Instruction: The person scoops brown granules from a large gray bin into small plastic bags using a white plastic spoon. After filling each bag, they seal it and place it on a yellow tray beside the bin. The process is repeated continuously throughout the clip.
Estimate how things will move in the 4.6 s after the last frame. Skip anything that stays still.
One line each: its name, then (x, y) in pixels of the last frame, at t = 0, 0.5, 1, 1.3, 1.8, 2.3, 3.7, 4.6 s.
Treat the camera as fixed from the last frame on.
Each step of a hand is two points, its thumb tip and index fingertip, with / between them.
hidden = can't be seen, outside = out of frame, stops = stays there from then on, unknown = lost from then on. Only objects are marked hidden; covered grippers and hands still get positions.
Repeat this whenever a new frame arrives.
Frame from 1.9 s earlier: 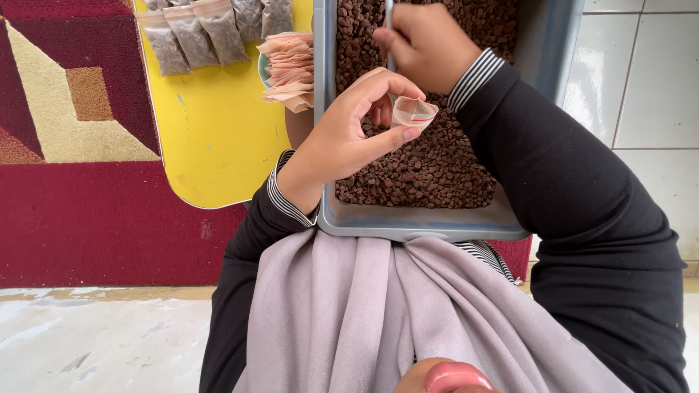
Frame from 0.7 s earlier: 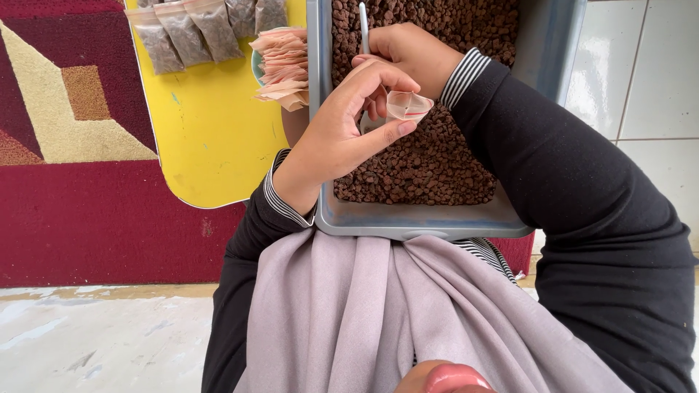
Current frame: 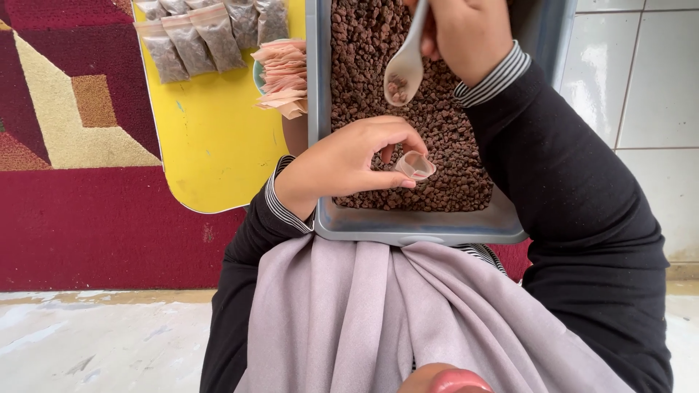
white plastic spoon: (414, 37) (465, 44) (473, 62) (454, 20) (384, 26) (366, 61) (368, 50) (368, 53)
small clear zip bag: (413, 167) (412, 139) (411, 139) (413, 139) (414, 143) (408, 128) (403, 120) (405, 123)
left hand: (417, 184)/(422, 164) (419, 155)/(420, 128) (419, 153)/(418, 129) (417, 156)/(422, 129) (419, 159)/(424, 136) (416, 143)/(420, 119) (409, 130)/(417, 107) (411, 134)/(419, 109)
right hand: outside/(418, 19) outside/(466, 8) (519, 11)/(466, 39) outside/(459, 2) (368, 17)/(381, 39) (354, 68)/(377, 82) (356, 49)/(370, 66) (356, 60)/(383, 74)

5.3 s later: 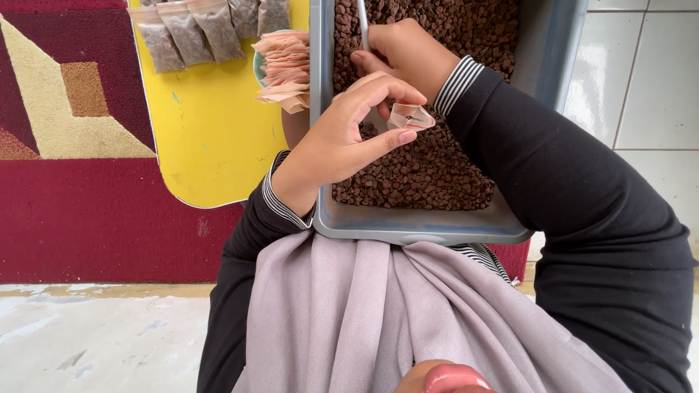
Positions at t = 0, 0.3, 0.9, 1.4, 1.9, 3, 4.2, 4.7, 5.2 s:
white plastic spoon: (365, 48) (364, 52) (361, 62) (413, 24) (475, 32) (425, 5) (382, 27) (373, 48) (374, 51)
small clear zip bag: (408, 119) (412, 125) (413, 119) (418, 157) (415, 140) (409, 132) (405, 108) (410, 131) (405, 124)
left hand: (417, 132)/(423, 106) (418, 138)/(426, 114) (419, 133)/(421, 104) (424, 173)/(423, 148) (421, 159)/(416, 128) (419, 139)/(417, 120) (409, 120)/(416, 85) (419, 142)/(424, 122) (419, 138)/(414, 117)
right hand: (352, 55)/(373, 68) (351, 52)/(361, 66) (350, 70)/(382, 82) outside/(412, 7) outside/(470, 13) outside/(438, 9) (369, 40)/(393, 56) (361, 53)/(379, 70) (360, 30)/(388, 49)

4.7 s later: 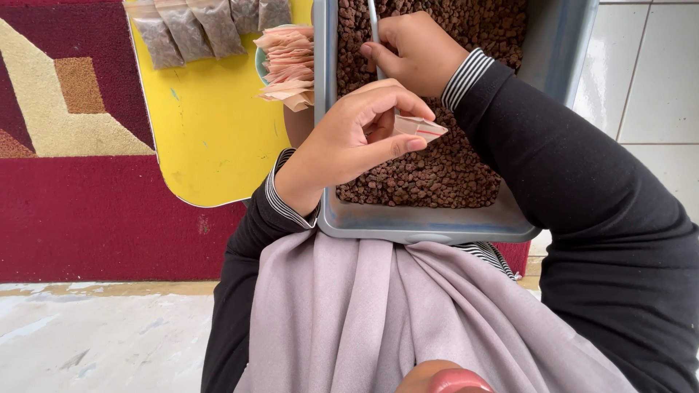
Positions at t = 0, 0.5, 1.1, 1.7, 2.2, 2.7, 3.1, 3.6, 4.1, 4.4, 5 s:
white plastic spoon: (376, 44) (377, 47) (373, 48) (367, 54) (415, 18) (495, 27) (505, 54) (475, 35) (426, 85) (430, 82) (438, 89)
small clear zip bag: (416, 130) (411, 123) (414, 121) (417, 129) (424, 147) (421, 134) (421, 134) (418, 128) (394, 99) (397, 93) (405, 81)
left hand: (426, 141)/(430, 121) (426, 138)/(421, 116) (427, 143)/(424, 107) (422, 140)/(431, 116) (429, 161)/(442, 130) (425, 150)/(433, 123) (425, 151)/(425, 122) (418, 122)/(426, 111) (384, 79)/(391, 62) (411, 120)/(391, 54) (401, 99)/(404, 80)
right hand: (363, 48)/(382, 66) (363, 25)/(391, 44) (360, 51)/(376, 64) (352, 59)/(359, 82) outside/(428, 16) outside (558, 4)/(486, 35) outside/(466, 21) (406, 133)/(415, 120) (402, 126)/(423, 122) (399, 126)/(417, 118)

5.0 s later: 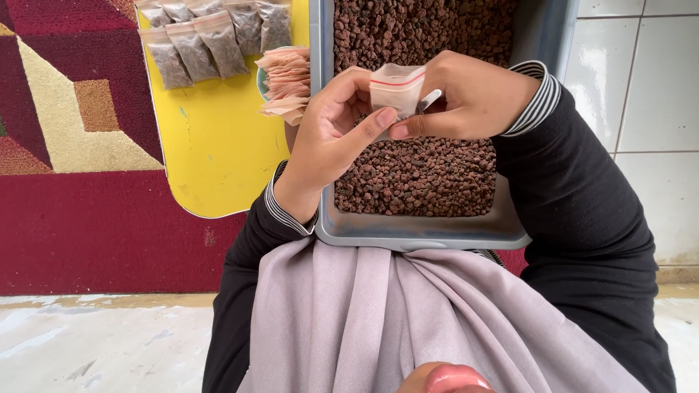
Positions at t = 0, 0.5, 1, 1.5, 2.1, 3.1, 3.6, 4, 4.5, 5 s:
white plastic spoon: (427, 102) (426, 71) (420, 42) (402, 39) (386, 51) (373, 98) (384, 74) (389, 71) (421, 37) (443, 44)
small clear zip bag: (395, 95) (403, 105) (384, 99) (380, 92) (397, 121) (402, 185) (404, 188) (406, 192) (405, 174) (407, 153)
left hand: (391, 111)/(394, 94) (404, 125)/(410, 90) (396, 114)/(394, 91) (392, 108)/(387, 78) (407, 133)/(411, 115) (414, 208)/(408, 187) (413, 209)/(409, 192) (414, 213)/(410, 194) (416, 194)/(412, 173) (415, 160)/(405, 150)
right hand: (392, 137)/(409, 129) (396, 123)/(386, 91) (409, 26)/(411, 38) (390, 32)/(398, 46) (370, 55)/(379, 72) (362, 94)/(376, 113) (371, 67)/(378, 90) (377, 59)/(383, 88) (407, 12)/(399, 50) (434, 33)/(414, 72)

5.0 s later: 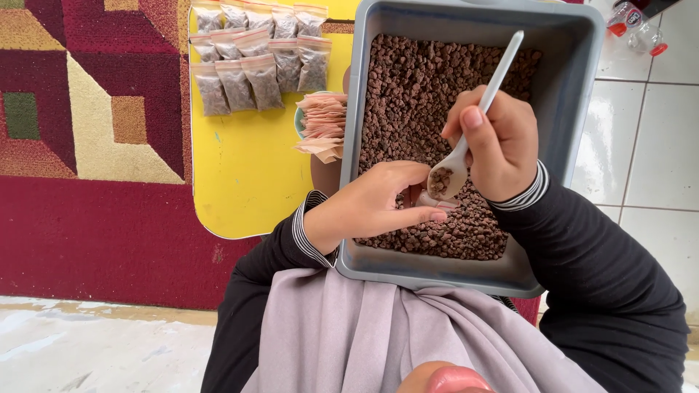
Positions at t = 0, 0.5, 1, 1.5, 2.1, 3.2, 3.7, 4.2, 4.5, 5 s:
white plastic spoon: (478, 115) (487, 164) (487, 106) (463, 159) (461, 161) (451, 169) (454, 167) (456, 163) (462, 163) (463, 163)
small clear zip bag: (435, 202) (434, 197) (431, 176) (430, 175) (429, 161) (435, 179) (435, 180) (434, 181) (436, 168) (434, 171)
left hand: (442, 211)/(432, 199) (441, 210)/(444, 192) (434, 184)/(450, 167) (424, 167)/(444, 146) (437, 179)/(436, 146) (434, 192)/(431, 171) (438, 193)/(430, 168) (435, 191)/(431, 174) (437, 189)/(439, 158) (428, 177)/(434, 157)
right hand: (472, 106)/(449, 134) (486, 162)/(452, 164) (474, 103)/(452, 112) (436, 189)/(413, 180) (415, 183)/(438, 182) (414, 200)/(433, 194) (412, 198)/(432, 198) (412, 204)/(425, 196) (419, 188)/(438, 190) (411, 190)/(439, 189)

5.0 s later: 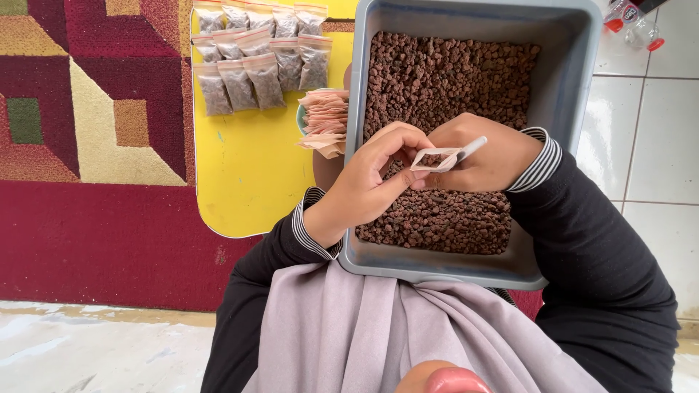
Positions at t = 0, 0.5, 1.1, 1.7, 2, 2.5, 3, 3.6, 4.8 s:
white plastic spoon: (463, 154) (454, 156) (454, 164) (456, 165) (448, 160) (463, 148) (463, 142) (474, 100) (418, 124)
small clear zip bag: (435, 162) (433, 159) (431, 164) (433, 170) (420, 170) (437, 163) (430, 168) (425, 158) (432, 172)
left hand: (429, 168)/(435, 148) (426, 163)/(433, 136) (429, 174)/(426, 156) (436, 183)/(439, 155) (431, 178)/(424, 163) (440, 189)/(448, 136) (439, 190)/(448, 146) (429, 170)/(441, 149) (439, 187)/(443, 173)
right hand: (412, 181)/(440, 180) (413, 184)/(435, 179) (410, 182)/(446, 177) (415, 181)/(434, 183) (415, 179)/(431, 175) (424, 177)/(421, 163) (425, 169)/(427, 150) (440, 118)/(451, 104) (420, 136)/(431, 134)

